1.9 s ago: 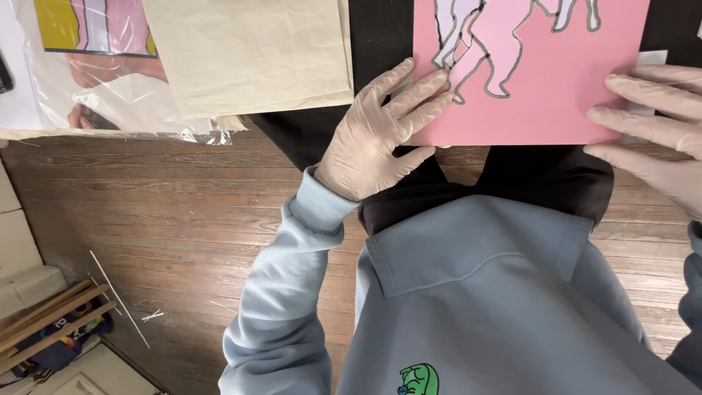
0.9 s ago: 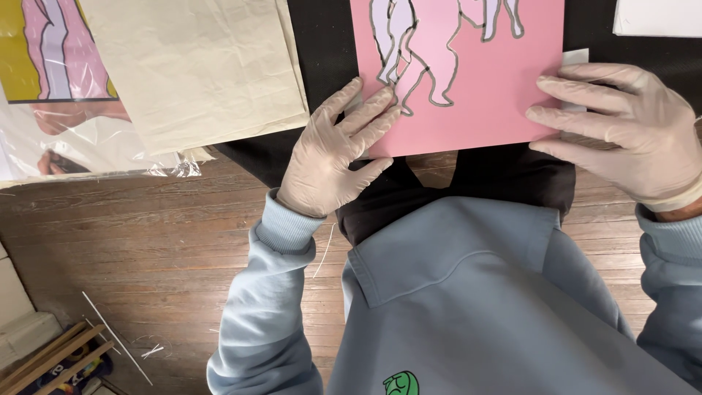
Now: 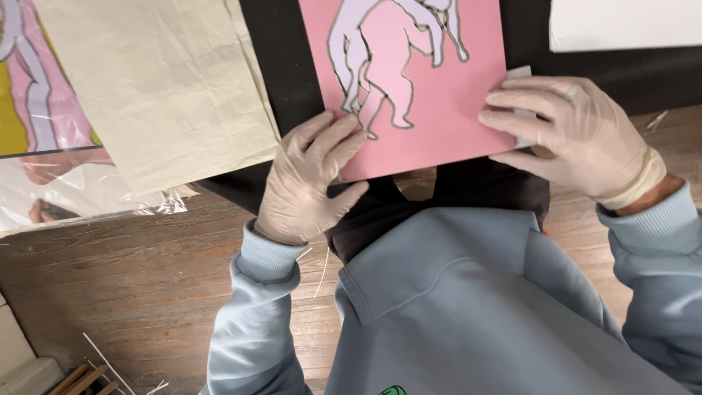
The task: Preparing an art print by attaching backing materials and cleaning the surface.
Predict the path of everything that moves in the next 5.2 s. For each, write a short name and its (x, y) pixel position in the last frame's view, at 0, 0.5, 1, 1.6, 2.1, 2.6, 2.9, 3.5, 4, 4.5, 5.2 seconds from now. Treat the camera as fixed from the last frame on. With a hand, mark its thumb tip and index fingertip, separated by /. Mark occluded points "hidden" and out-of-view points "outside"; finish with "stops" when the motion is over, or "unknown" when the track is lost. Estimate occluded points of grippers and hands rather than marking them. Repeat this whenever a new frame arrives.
pink art print: (408, 66) (407, 38) (409, 27) (393, 44) (399, 51) (419, 66) (421, 65) (425, 85) (428, 106) (420, 92) (412, 102)
left hand: (364, 189)/(363, 133) (401, 88)/(364, 78) outside outside outside (375, 57)/(331, 4) (372, 55)/(334, 6) (396, 136)/(384, 77) (374, 195)/(371, 167) (376, 197)/(373, 170) (366, 199)/(361, 173)
right hand: (500, 154)/(486, 113) (515, 158)/(492, 114) (518, 149)/(504, 110) (509, 163)/(488, 120) (495, 175)/(477, 134) (515, 183)/(497, 152) (516, 184)/(500, 151) (508, 173)/(493, 142) (498, 163)/(486, 131) (502, 174)/(494, 136) (492, 173)/(481, 136)

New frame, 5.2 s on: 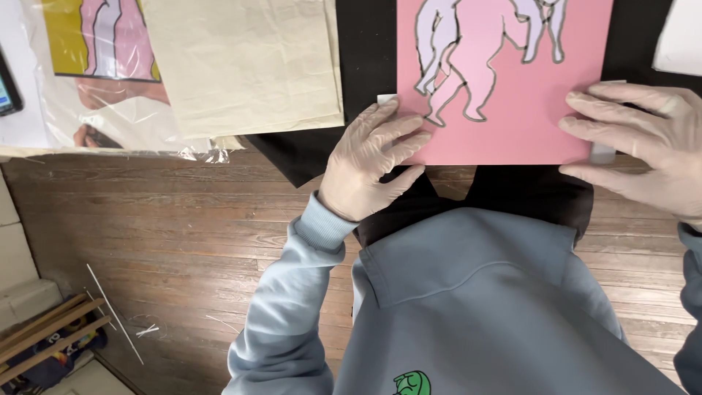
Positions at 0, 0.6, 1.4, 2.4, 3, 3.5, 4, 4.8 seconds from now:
pink art print: (499, 68) (493, 70) (498, 75) (497, 35) (506, 31) (528, 29) (514, 60) (486, 117)
left hand: (419, 168)/(424, 136) (417, 168)/(421, 139) (418, 175)/(422, 143) (491, 24)/outside outside (551, 14)/outside (418, 199)/(442, 137) (413, 197)/(424, 144)
right hand: (567, 166)/(567, 120) (562, 167)/(564, 117) (563, 170)/(567, 127) (562, 200)/(560, 151) (568, 202)/(564, 145) (581, 197)/(574, 143) (568, 185)/(569, 139) (569, 186)/(571, 145)

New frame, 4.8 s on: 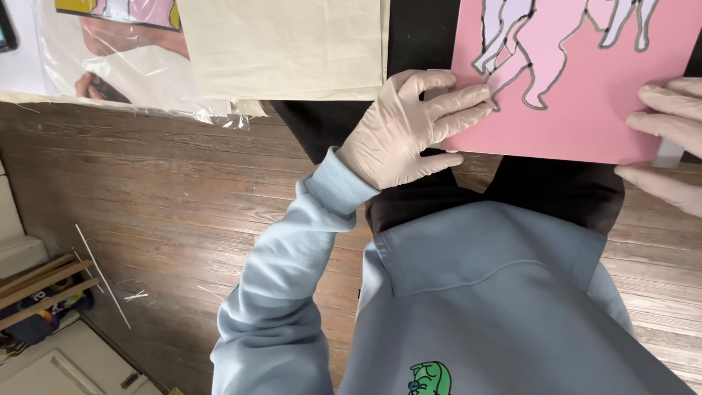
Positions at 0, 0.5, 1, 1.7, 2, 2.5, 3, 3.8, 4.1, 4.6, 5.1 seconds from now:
pink art print: (565, 68) (556, 62) (565, 61) (562, 42) (556, 38) (559, 10) stops
white cardboard strip: outside outside outside outside outside outside (680, 82) (537, 113) (538, 114) (534, 114) (523, 118)
left hand: (461, 159)/(487, 97) (452, 150)/(477, 95) (458, 151)/(481, 98) (518, 109)/(505, 88) (548, 92)/(548, 58) (532, 74)/(556, 51) (514, 51)/(542, 44) (525, 117)/(540, 59) (517, 121)/(536, 57) (521, 120)/(542, 58) (520, 124)/(550, 60)
right hand: (625, 164)/(638, 117) (612, 164)/(622, 114) (621, 166)/(633, 115) (629, 177)/(645, 128) (631, 182)/(643, 132) outside unknown

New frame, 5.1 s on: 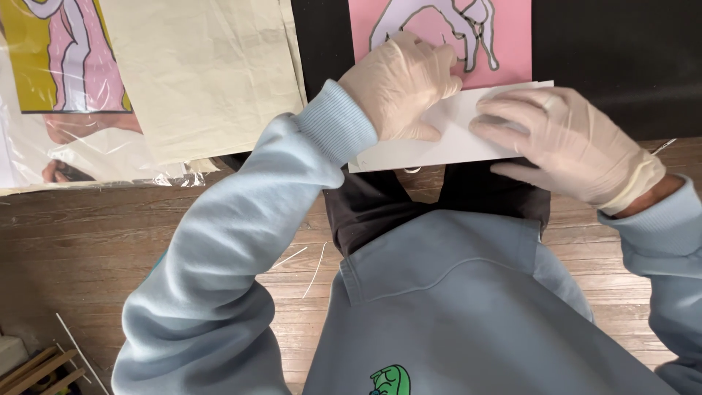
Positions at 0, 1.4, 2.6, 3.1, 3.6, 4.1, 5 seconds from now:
white cardboard strip: (450, 128) (449, 130) (439, 131) (395, 125) (416, 123) (430, 129) (422, 135)
orange spring clamp: hidden hidden hidden hidden hidden (604, 267) (488, 174)
left hand: (430, 130)/(438, 76) (432, 134)/(438, 82) (424, 166)/(441, 124) (408, 169)/(421, 135) (417, 152)/(431, 119) (413, 154)/(433, 124) (407, 152)/(428, 125)
right hand: (499, 169)/(480, 122) (496, 159)/(467, 140) (490, 153)/(465, 104) unknown

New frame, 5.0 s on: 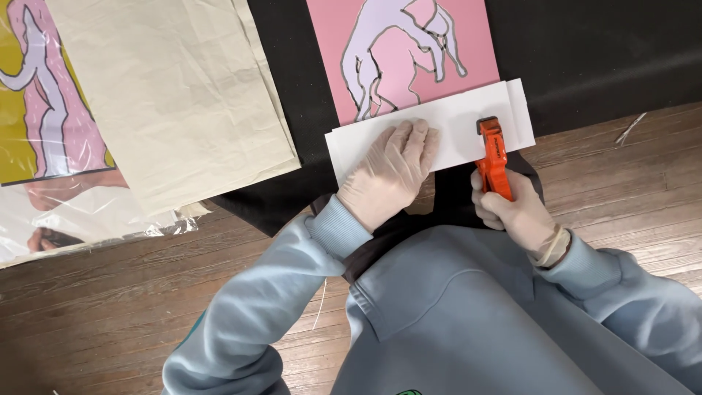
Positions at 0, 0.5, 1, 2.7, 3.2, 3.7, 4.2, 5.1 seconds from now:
white cardboard strip: (426, 136) (424, 134) (434, 131) (440, 160) (429, 117) (430, 120) (426, 125) (415, 146)
orange spring clamp: (494, 161) (491, 162) hidden hidden (476, 191) stops
orange spring clamp: hidden hidden hidden hidden (372, 234) (393, 191) (390, 160) hidden
right hand: (482, 201)/(478, 188) (492, 184)/(472, 174) (446, 177)/(439, 110) (482, 144)/(453, 98) (456, 108)/(434, 85) (455, 113)/(438, 91) (455, 114)/(436, 88) (458, 109)/(445, 63)

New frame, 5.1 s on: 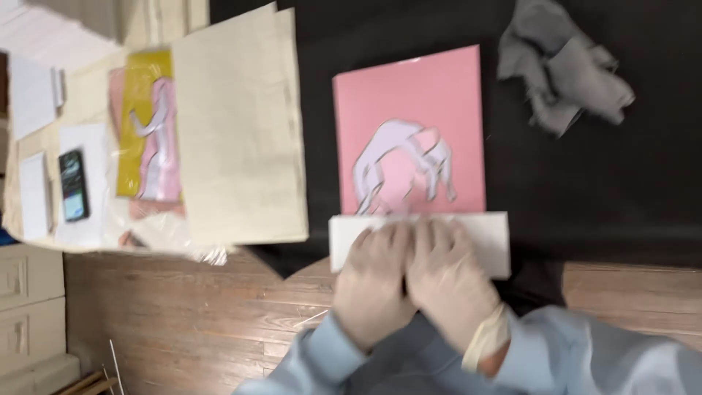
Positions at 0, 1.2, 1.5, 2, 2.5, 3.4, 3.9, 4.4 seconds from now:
white cardboard strip: (419, 245) (416, 262) stops
white paper sheet: hidden outside outside outside (395, 128) (407, 124) (404, 121) (401, 117)
left hand: (418, 278)/(410, 226) (406, 266)/(409, 232) (411, 277)/(414, 246) (414, 273)/(420, 246) (408, 266)/(413, 241) (401, 265)/(404, 239) (399, 265)/(402, 238) (406, 148)/(385, 116)
right hand: (428, 264)/(425, 228) outside outside (569, 34)/(574, 25) (467, 183)/(469, 175) (420, 166)/(398, 118) (418, 166)/(393, 128) (426, 167)/(399, 121)

